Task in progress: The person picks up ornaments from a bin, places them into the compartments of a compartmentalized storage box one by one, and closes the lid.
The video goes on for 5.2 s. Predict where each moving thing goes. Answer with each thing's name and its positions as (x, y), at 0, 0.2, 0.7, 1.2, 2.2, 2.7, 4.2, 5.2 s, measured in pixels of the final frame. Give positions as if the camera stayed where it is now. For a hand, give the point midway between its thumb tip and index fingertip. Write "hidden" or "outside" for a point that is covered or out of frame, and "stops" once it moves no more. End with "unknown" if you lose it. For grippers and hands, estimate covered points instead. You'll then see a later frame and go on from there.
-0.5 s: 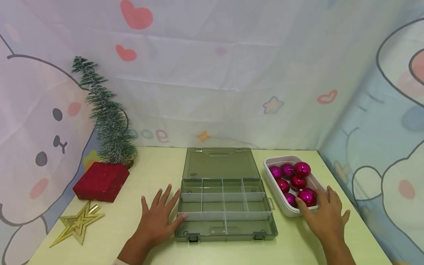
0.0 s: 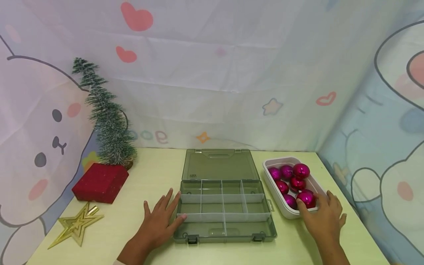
shiny magenta ball ornament: (307, 199) (307, 199) (305, 197) (301, 187) (260, 174) (238, 175) (194, 179) (192, 187)
right hand: (300, 194) (299, 194) (298, 191) (293, 181) (258, 171) (237, 172) (194, 176) (191, 183)

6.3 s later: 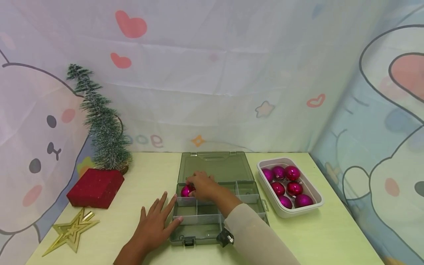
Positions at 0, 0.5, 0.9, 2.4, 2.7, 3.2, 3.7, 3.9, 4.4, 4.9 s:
shiny magenta ball ornament: (292, 173) (292, 173) (292, 173) (292, 173) (292, 173) (292, 173) (293, 170) (290, 168) (281, 166) (259, 169)
right hand: (188, 187) (198, 181) (220, 172) (284, 168) (285, 169) (285, 170) (286, 167) (285, 164) (276, 163) (257, 165)

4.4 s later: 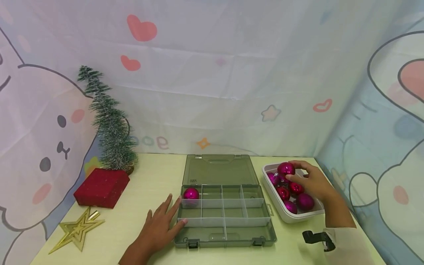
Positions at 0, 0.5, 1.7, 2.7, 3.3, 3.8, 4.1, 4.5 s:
shiny magenta ball ornament: (286, 170) (264, 172) (218, 178) (214, 188) (212, 193) stops
right hand: (281, 167) (262, 169) (219, 175) (213, 184) (210, 187) stops

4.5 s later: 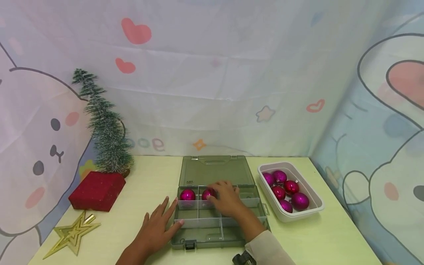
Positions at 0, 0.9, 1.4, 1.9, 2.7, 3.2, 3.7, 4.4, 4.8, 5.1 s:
shiny pink-red ball ornament: (278, 193) (278, 193) (278, 193) (278, 193) (278, 192) (278, 191) (279, 189) (281, 180) (281, 175) (271, 174)
right hand: (206, 189) (240, 173) (261, 173) (274, 177) (272, 185) (272, 187) (273, 184) (277, 176) (278, 170) (269, 169)

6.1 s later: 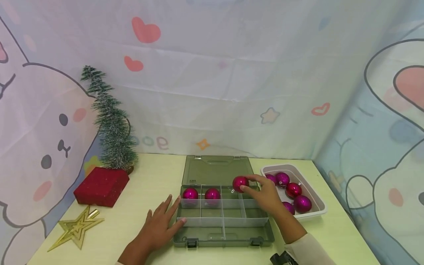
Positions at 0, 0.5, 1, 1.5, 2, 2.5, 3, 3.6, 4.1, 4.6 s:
shiny pink-red ball ornament: (240, 184) (234, 187) (232, 191) (230, 194) stops
right hand: (240, 179) (233, 182) (231, 186) (228, 188) (228, 188) (228, 188) (230, 186) (250, 178) (267, 176) (282, 178)

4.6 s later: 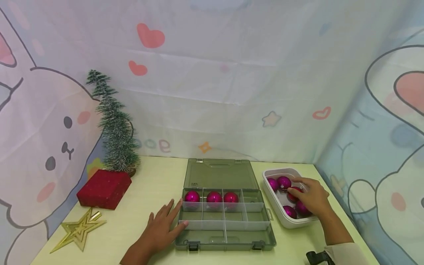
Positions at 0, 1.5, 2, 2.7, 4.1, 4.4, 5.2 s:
shiny pink-red ball ornament: (294, 194) (295, 194) (295, 193) (293, 187) (279, 182) (269, 184) (258, 189)
right hand: (284, 181) (288, 187) (287, 187) (284, 182) (272, 178) (265, 181) (255, 185)

